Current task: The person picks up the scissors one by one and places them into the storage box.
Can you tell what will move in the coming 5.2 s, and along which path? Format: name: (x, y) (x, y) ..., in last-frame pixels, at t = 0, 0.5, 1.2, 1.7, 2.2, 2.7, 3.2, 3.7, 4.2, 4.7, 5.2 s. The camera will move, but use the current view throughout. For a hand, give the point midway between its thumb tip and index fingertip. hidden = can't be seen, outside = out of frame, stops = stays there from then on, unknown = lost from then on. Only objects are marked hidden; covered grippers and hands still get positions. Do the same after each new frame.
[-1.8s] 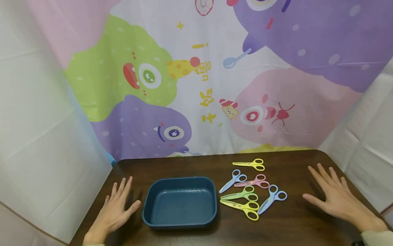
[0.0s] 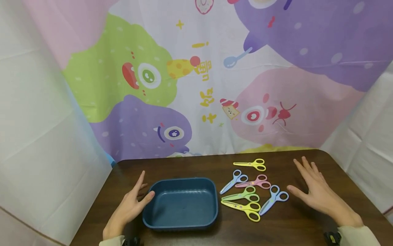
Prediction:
left hand: (150, 178) (153, 182) (156, 188) (156, 192) (156, 190) (154, 190) (154, 191) (153, 191) (152, 196) stops

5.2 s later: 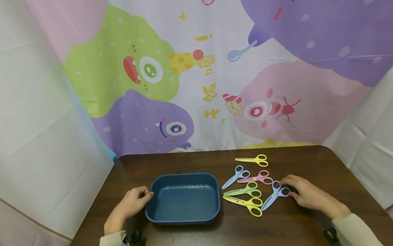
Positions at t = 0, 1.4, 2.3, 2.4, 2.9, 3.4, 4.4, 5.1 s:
light blue safety scissors: (275, 194) (282, 198) (280, 189) (279, 187) (272, 183) (263, 180) (247, 175) (230, 174)
right hand: (277, 185) (280, 192) (280, 184) (279, 183) (272, 181) (264, 178) (249, 174) (233, 173)

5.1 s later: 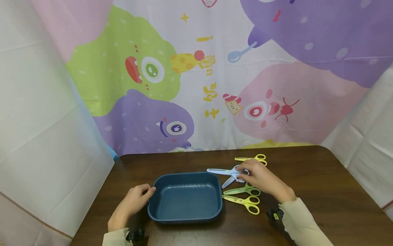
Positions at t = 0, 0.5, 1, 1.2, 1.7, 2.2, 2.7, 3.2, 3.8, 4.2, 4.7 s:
light blue safety scissors: (230, 173) (222, 173) (214, 173) (210, 172) (200, 174) (192, 175) (186, 178) (183, 181) (178, 183) stops
right hand: (233, 172) (225, 171) (217, 171) (214, 171) (204, 172) (196, 172) (190, 175) (187, 178) (182, 180) stops

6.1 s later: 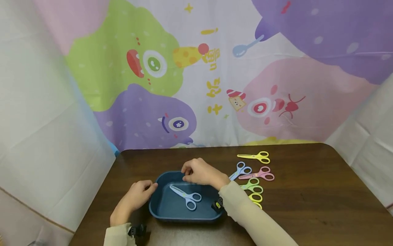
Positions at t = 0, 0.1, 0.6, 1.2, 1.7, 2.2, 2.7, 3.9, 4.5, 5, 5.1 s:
right hand: (181, 174) (182, 173) (187, 171) (200, 169) (213, 168) (225, 170) (239, 172) (249, 176) stops

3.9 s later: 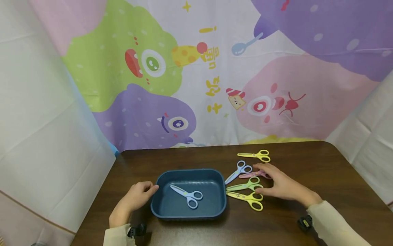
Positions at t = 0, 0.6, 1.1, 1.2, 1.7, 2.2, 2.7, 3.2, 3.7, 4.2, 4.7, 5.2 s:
light green safety scissors: (247, 185) (247, 185) (247, 185) (247, 185) (247, 185) (247, 185) (246, 186) (247, 185) (247, 185) (249, 181) (249, 177) (244, 169)
right hand: (249, 175) (248, 177) (248, 178) (248, 177) (249, 178) (248, 179) (248, 181) (247, 182) (248, 180) (250, 176) (251, 172) (247, 165)

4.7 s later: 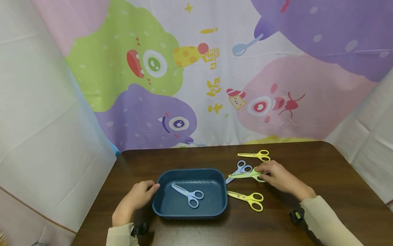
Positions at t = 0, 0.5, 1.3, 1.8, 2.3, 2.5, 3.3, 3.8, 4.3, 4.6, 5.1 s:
light green safety scissors: (251, 174) (245, 166) (231, 165) (223, 166) (216, 168) (213, 167) (202, 173) (195, 175) (189, 177) (184, 179) (182, 179)
right hand: (252, 171) (247, 165) (233, 163) (226, 165) (219, 165) (217, 165) (205, 169) (199, 171) (193, 173) (189, 176) (186, 175)

